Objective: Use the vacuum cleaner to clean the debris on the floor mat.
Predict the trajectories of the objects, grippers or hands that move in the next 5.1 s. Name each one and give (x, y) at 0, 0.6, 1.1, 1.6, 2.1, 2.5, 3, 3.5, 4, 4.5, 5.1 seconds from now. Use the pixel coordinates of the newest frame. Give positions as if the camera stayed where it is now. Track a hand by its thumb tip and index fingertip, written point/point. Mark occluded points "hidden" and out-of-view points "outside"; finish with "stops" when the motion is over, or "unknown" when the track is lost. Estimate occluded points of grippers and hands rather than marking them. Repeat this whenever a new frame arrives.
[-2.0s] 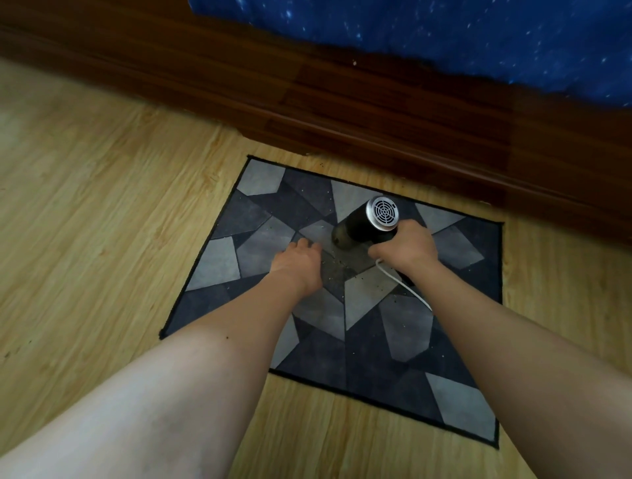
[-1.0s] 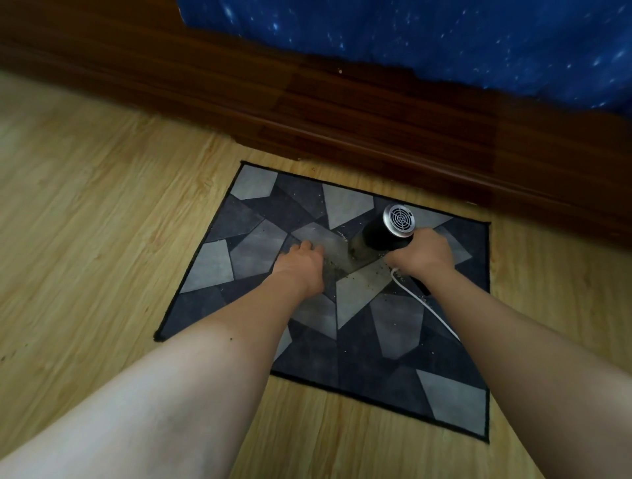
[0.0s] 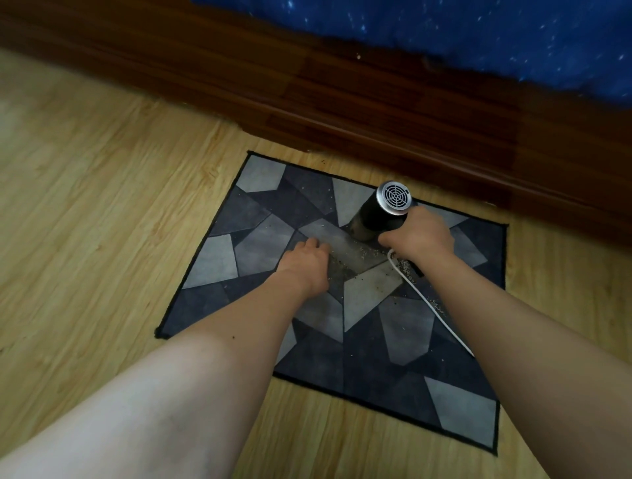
black handheld vacuum cleaner: (381, 211) (392, 224) (388, 234) (361, 239) (345, 243) (388, 239) (369, 236) (374, 238) (402, 235) (437, 239) (449, 252)
left hand: (324, 277)/(324, 247) (328, 277)/(331, 246) (328, 277)/(329, 246) (321, 278)/(318, 249) (305, 276)/(297, 250) (305, 280)/(301, 256) (311, 284)/(310, 258) (315, 286)/(312, 259) (328, 285)/(324, 255) (346, 288)/(344, 257) (358, 289)/(360, 260)
right hand: (381, 237)/(396, 229) (396, 255)/(407, 241) (394, 264)/(410, 248) (368, 270)/(383, 249) (354, 270)/(364, 250) (396, 269)/(408, 253) (375, 266)/(386, 248) (381, 268)/(392, 250) (405, 264)/(416, 254) (436, 269)/(453, 255) (455, 283)/(466, 273)

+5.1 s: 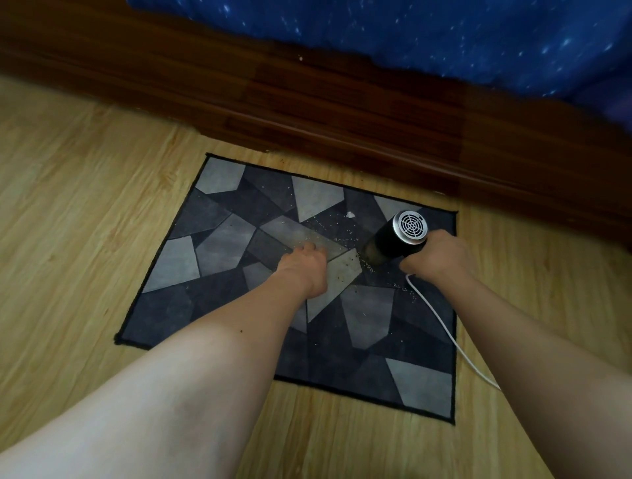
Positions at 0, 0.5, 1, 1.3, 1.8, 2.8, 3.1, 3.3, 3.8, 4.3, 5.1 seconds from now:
black handheld vacuum cleaner: (398, 238) (415, 248) (409, 245) (412, 263) (405, 256) (399, 258) (387, 252) (386, 250) (398, 252) (388, 245) (391, 251)
left hand: (318, 280)/(319, 253) (328, 282)/(327, 257) (347, 285)/(345, 252) (341, 286)/(341, 255) (341, 287)/(337, 259) (329, 284)/(328, 255) (326, 284)/(326, 256) (325, 284)/(324, 258) (327, 285)/(326, 257) (322, 285)/(321, 259) (321, 285)/(320, 253)
right hand: (404, 266)/(415, 256) (418, 279)/(422, 274) (407, 273)/(418, 266) (408, 296)/(422, 287) (402, 289)/(415, 279) (404, 291)/(411, 281) (393, 284)/(400, 274) (389, 281)/(398, 269) (403, 283)/(411, 275) (393, 277)/(401, 265) (403, 286)/(410, 279)

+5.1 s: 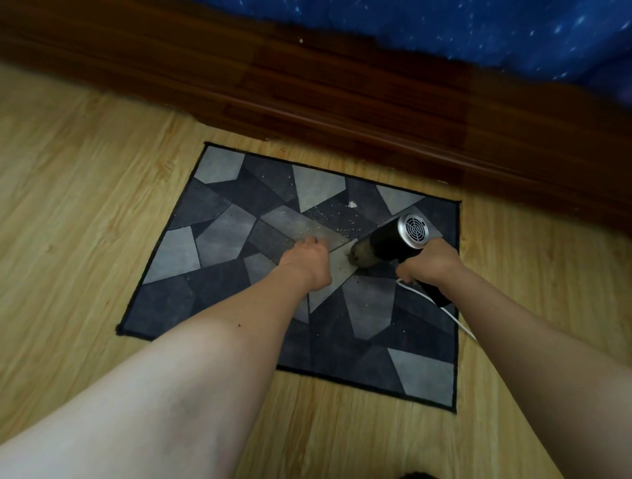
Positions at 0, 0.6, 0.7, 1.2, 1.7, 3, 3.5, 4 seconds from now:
right hand: (406, 277)/(413, 269) (405, 280)/(411, 272) (401, 277)/(407, 271) (402, 276)/(408, 271) (404, 279)/(407, 271) (395, 276)/(403, 269) (404, 282)/(411, 274) (388, 267)/(396, 259)

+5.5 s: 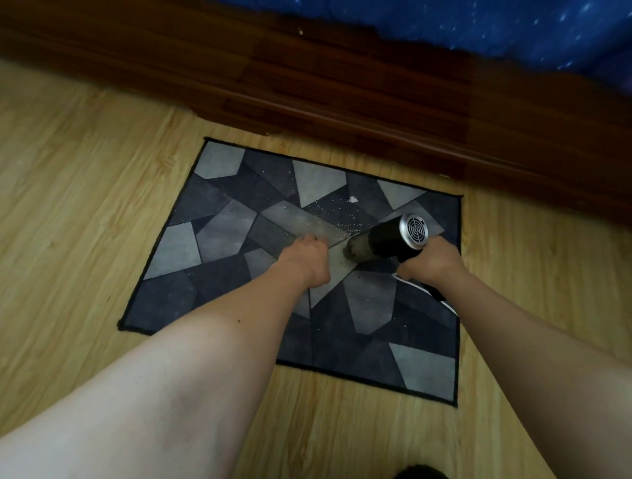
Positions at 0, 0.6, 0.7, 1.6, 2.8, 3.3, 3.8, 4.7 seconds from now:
black handheld vacuum cleaner: (391, 239) (397, 245) (393, 243) (393, 242) (398, 242) (396, 245) (398, 247) (397, 251)
left hand: (321, 271)/(321, 246) (317, 270)/(317, 246) (317, 271)/(317, 246) (317, 273)/(318, 247) (318, 275)/(318, 247) (323, 275)/(322, 249) (326, 276)/(324, 250) (331, 281)/(330, 247)
right hand: (404, 273)/(411, 263) (405, 284)/(412, 268) (402, 281)/(409, 267) (403, 281)/(409, 267) (418, 269)/(424, 254) (412, 274)/(418, 261) (416, 276)/(422, 262) (412, 281)/(420, 271)

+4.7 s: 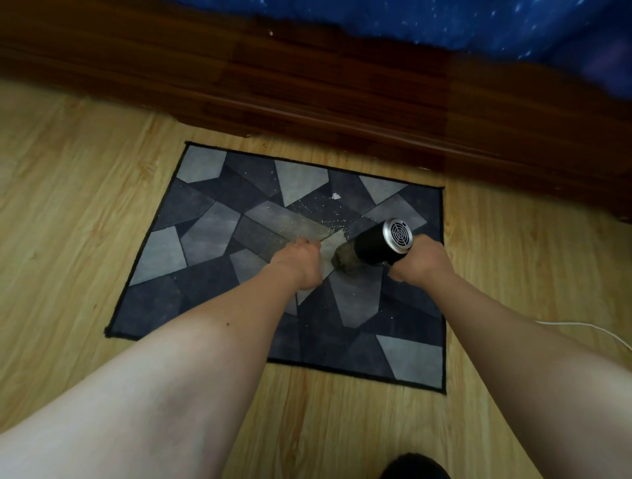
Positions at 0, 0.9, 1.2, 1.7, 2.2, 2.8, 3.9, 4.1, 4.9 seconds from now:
black handheld vacuum cleaner: (378, 244) (381, 245) (373, 228) (378, 229) (393, 222) (388, 224) (397, 215) (397, 216) (394, 237)
left hand: (316, 277)/(314, 244) (292, 223)/(294, 199) (299, 225)/(299, 199) (304, 219)/(310, 195) (300, 225)/(304, 202) (319, 230)/(323, 212) (339, 214)/(345, 206) (326, 205)/(329, 197) (309, 235)/(309, 219)
right hand: (395, 272)/(401, 262) (388, 267)/(377, 278) (376, 247)/(366, 261) (376, 257)/(374, 263) (368, 256)/(374, 259) (379, 227)/(367, 249) (387, 226)/(378, 245) (387, 230)/(378, 245) (393, 275)/(398, 266)

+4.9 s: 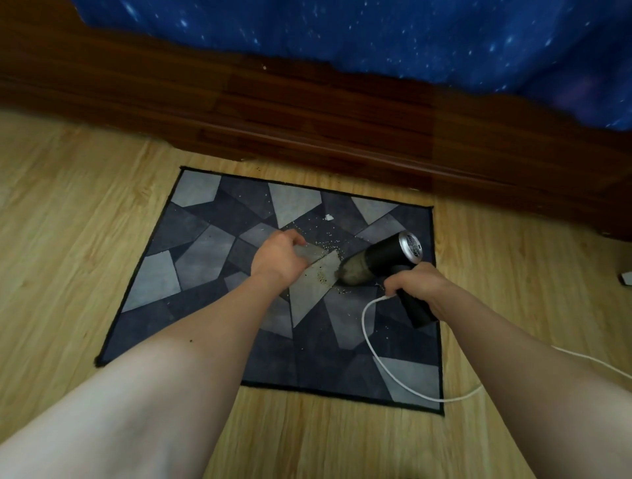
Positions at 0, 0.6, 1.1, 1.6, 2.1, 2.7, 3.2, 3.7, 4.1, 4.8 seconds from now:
black handheld vacuum cleaner: (387, 258) (362, 264) (358, 264) (358, 255) (357, 248) (355, 237) (362, 258) (355, 246) (357, 244) (400, 268)
left hand: (304, 257)/(303, 241) (295, 253)/(296, 238) (291, 255)/(291, 238) (291, 256)/(291, 239) (299, 264)/(293, 231) (297, 268)/(289, 228) (302, 266)/(295, 230) (297, 269)/(293, 234) (295, 274)/(292, 238) (319, 282)/(322, 248)
right hand: (387, 296)/(392, 287) (368, 297)/(377, 289) (362, 298)/(368, 288) (355, 288)/(363, 282) (350, 276)/(365, 267) (347, 267)/(360, 257) (362, 293)/(370, 286) (354, 277)/(364, 268) (357, 279)/(365, 269) (399, 304)/(406, 296)

